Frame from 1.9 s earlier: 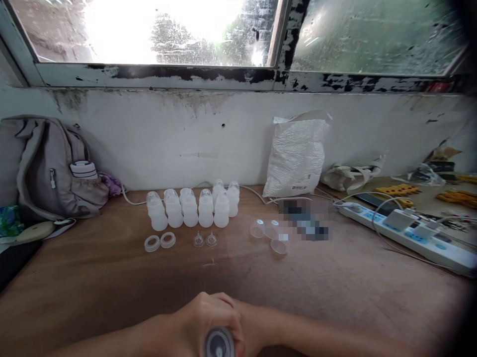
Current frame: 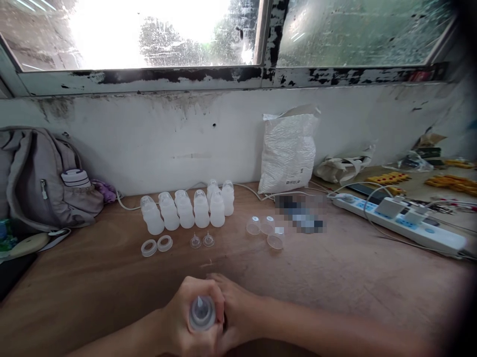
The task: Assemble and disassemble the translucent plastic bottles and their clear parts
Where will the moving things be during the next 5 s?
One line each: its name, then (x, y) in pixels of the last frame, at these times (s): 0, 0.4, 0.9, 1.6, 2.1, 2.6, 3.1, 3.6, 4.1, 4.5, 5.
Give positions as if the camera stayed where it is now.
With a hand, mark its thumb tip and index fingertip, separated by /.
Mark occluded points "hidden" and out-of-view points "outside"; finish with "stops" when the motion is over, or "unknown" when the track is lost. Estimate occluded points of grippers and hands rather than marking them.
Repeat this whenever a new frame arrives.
translucent baby bottle with collar and nipple: (202, 313) (189, 274) (195, 269) (200, 260) (202, 266) (205, 255) (192, 243) (194, 245) (194, 246) (195, 250) (196, 249)
clear dome cap: (253, 226) (247, 232) (239, 239) (235, 221) (208, 216) (215, 225) (211, 219) (214, 222) (212, 224) (215, 231) (216, 228)
left hand: (217, 331)/(213, 322) (203, 267)/(198, 261) (210, 287)/(203, 258) (204, 283)/(211, 259) (208, 280)/(214, 261) (207, 259)/(211, 240) (190, 238)/(196, 232) (192, 240)/(198, 235) (192, 240)/(198, 235) (194, 245)/(200, 239) (196, 243)/(201, 237)
right hand: (204, 352)/(203, 323) (246, 226)/(244, 222) (237, 236)/(238, 231) (233, 224)/(229, 212) (224, 221)/(214, 207) (221, 229)/(213, 219) (217, 223)/(207, 214) (223, 230)/(212, 219) (221, 232)/(206, 215) (218, 232)/(210, 226) (216, 223)/(211, 223)

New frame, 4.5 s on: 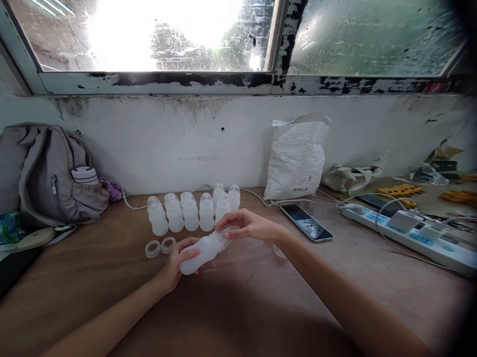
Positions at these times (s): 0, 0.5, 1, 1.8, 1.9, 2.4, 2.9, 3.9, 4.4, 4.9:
translucent baby bottle with collar and nipple: (200, 254) (202, 253) (205, 263) (211, 313) (213, 316) (218, 321) (223, 309) (209, 278) (204, 156) (202, 196)
clear dome cap: (225, 236) (226, 234) (231, 251) (248, 306) (250, 309) (253, 311) (256, 305) (234, 261) (220, 139) hidden
left hand: (200, 248)/(205, 243) (202, 247)/(207, 241) (205, 257)/(210, 250) (197, 282)/(211, 296) (200, 287)/(215, 303) (204, 303)/(223, 308) (209, 288)/(223, 297) (200, 261)/(202, 256) (192, 258)/(195, 254) (192, 256)/(194, 250)
right hand: (226, 237)/(217, 231) (224, 228)/(218, 227) (212, 232)/(217, 246) (229, 275)/(224, 291) (229, 281)/(224, 291) (227, 288)/(236, 299) (228, 280)/(237, 293) (235, 257)/(230, 252) (211, 136)/(214, 132) (197, 186)/(198, 184)

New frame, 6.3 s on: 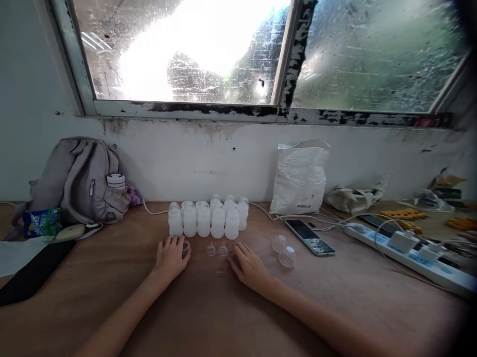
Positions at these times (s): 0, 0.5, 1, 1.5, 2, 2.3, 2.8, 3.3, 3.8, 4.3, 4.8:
translucent screw collar ring: (185, 247) (208, 249) (220, 253) (220, 255) (220, 256) (220, 256) (218, 252) (220, 255) (224, 255) (222, 255) (221, 259)
clear silicone nipple: (223, 249) (227, 250) (231, 252) (223, 255) (221, 256) (221, 255) (216, 252) (217, 254) (224, 256) (222, 257) (221, 261)
left hand: (188, 248)/(186, 239) (212, 255)/(212, 240) (224, 260)/(226, 244) (225, 262)/(226, 247) (226, 262)/(228, 248) (226, 262)/(228, 248) (223, 254)/(220, 244) (227, 259)/(217, 245) (222, 250)/(220, 250) (224, 257)/(220, 251) (222, 261)/(219, 258)
right hand: (232, 259)/(230, 255) (222, 262)/(222, 255) (229, 258)/(226, 250) (231, 265)/(227, 246) (231, 258)/(228, 247) (230, 255)/(228, 246) (233, 250)/(224, 244) (227, 256)/(226, 247) (228, 251)/(232, 252) (227, 257)/(229, 251) (229, 264)/(226, 255)

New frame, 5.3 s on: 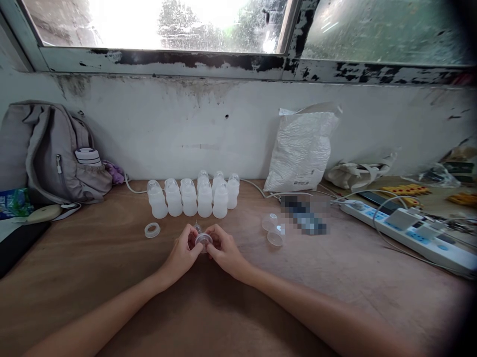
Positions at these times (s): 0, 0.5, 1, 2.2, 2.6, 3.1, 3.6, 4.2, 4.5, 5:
translucent screw collar ring: (203, 241) (205, 239) (206, 241) (210, 250) (210, 249) (203, 239) (202, 242) (203, 246) (203, 237) (204, 232)
clear silicone nipple: (203, 243) (205, 241) (206, 243) (210, 252) (210, 251) (203, 241) (202, 244) (203, 248) (203, 237) (204, 232)
left hand: (202, 242)/(198, 241) (204, 237)/(201, 240) (204, 238)/(201, 242) (207, 251)/(207, 248) (208, 251)/(208, 247) (200, 241)/(201, 236) (201, 242)/(201, 240) (200, 242)/(201, 245) (202, 239)/(204, 231) (197, 235)/(205, 221)
right hand: (208, 244)/(205, 239) (206, 238)/(204, 237) (207, 241)/(206, 240) (208, 247)/(212, 242) (210, 246)/(210, 239) (205, 241)/(204, 236) (208, 244)/(203, 241) (207, 242)/(205, 245) (208, 238)/(205, 233) (206, 237)/(210, 226)

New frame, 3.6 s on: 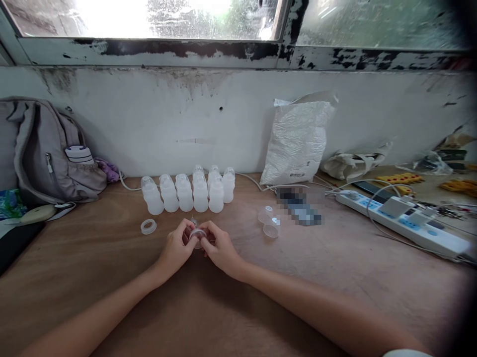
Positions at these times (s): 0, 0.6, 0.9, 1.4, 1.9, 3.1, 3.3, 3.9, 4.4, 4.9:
translucent screw collar ring: (198, 236) (199, 240) (199, 232) (199, 227) (202, 225) (211, 213) (235, 184) (233, 193) (218, 211) (218, 212)
clear silicone nipple: (198, 238) (199, 242) (199, 232) (199, 227) (202, 225) (212, 211) (236, 181) (233, 188) (218, 204) (220, 205)
translucent baby bottle body: hidden hidden hidden hidden hidden (180, 139) (207, 202) (217, 226) (214, 239) (211, 240)
left hand: (196, 236)/(196, 234) (196, 236)/(197, 239) (198, 234)/(199, 226) (192, 230)/(200, 216) (184, 190)/(189, 185) (175, 129)/(176, 129) (202, 180)/(201, 185) (211, 208)/(214, 200) (217, 243)/(222, 233) (214, 233)/(222, 237)
right hand: (204, 238)/(198, 235) (203, 236)/(200, 239) (203, 232)/(200, 228) (201, 231)/(206, 221) (203, 233)/(205, 220) (213, 217)/(216, 210) (241, 187)/(240, 182) (228, 198)/(226, 192) (227, 212)/(222, 207) (226, 208)/(218, 200)

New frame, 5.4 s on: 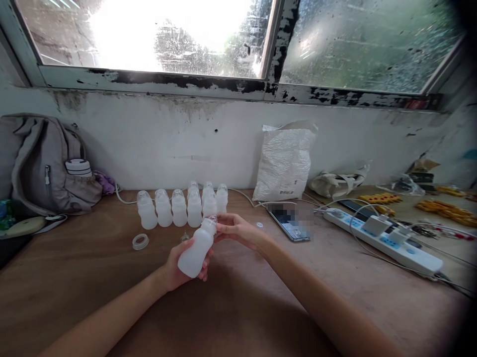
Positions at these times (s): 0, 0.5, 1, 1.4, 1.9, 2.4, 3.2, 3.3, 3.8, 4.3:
translucent screw collar ring: (209, 227) (207, 227) (207, 229) (207, 229) (212, 235) (214, 241) (215, 243) (216, 245) (199, 232) (201, 229)
clear silicone nipple: (212, 220) (208, 219) (207, 221) (207, 222) (212, 227) (213, 233) (217, 236) (218, 241) (198, 225) (201, 222)
translucent baby bottle body: (196, 254) (204, 256) (204, 258) (205, 259) (210, 268) (213, 282) (206, 267) (206, 266) (202, 259) (205, 256)
clear dome cap: (258, 231) (258, 231) (258, 231) (258, 231) (258, 231) (258, 231) (258, 231) (258, 231) (258, 231) (247, 231)
left hand: (194, 236)/(212, 254) (211, 252)/(214, 250) (210, 254)/(215, 250) (210, 255)/(217, 250) (220, 268)/(221, 261) (221, 281)/(230, 274) (218, 272)/(217, 261) (217, 271)/(214, 257) (216, 253)/(216, 251) (209, 246)/(212, 250)
right hand: (218, 227)/(207, 220) (217, 213)/(204, 213) (222, 216)/(214, 208) (214, 232)/(206, 220) (205, 232)/(206, 232) (204, 242)/(194, 242) (200, 248)/(205, 244) (201, 246)/(206, 244) (235, 199)/(231, 203) (245, 229)/(245, 226)

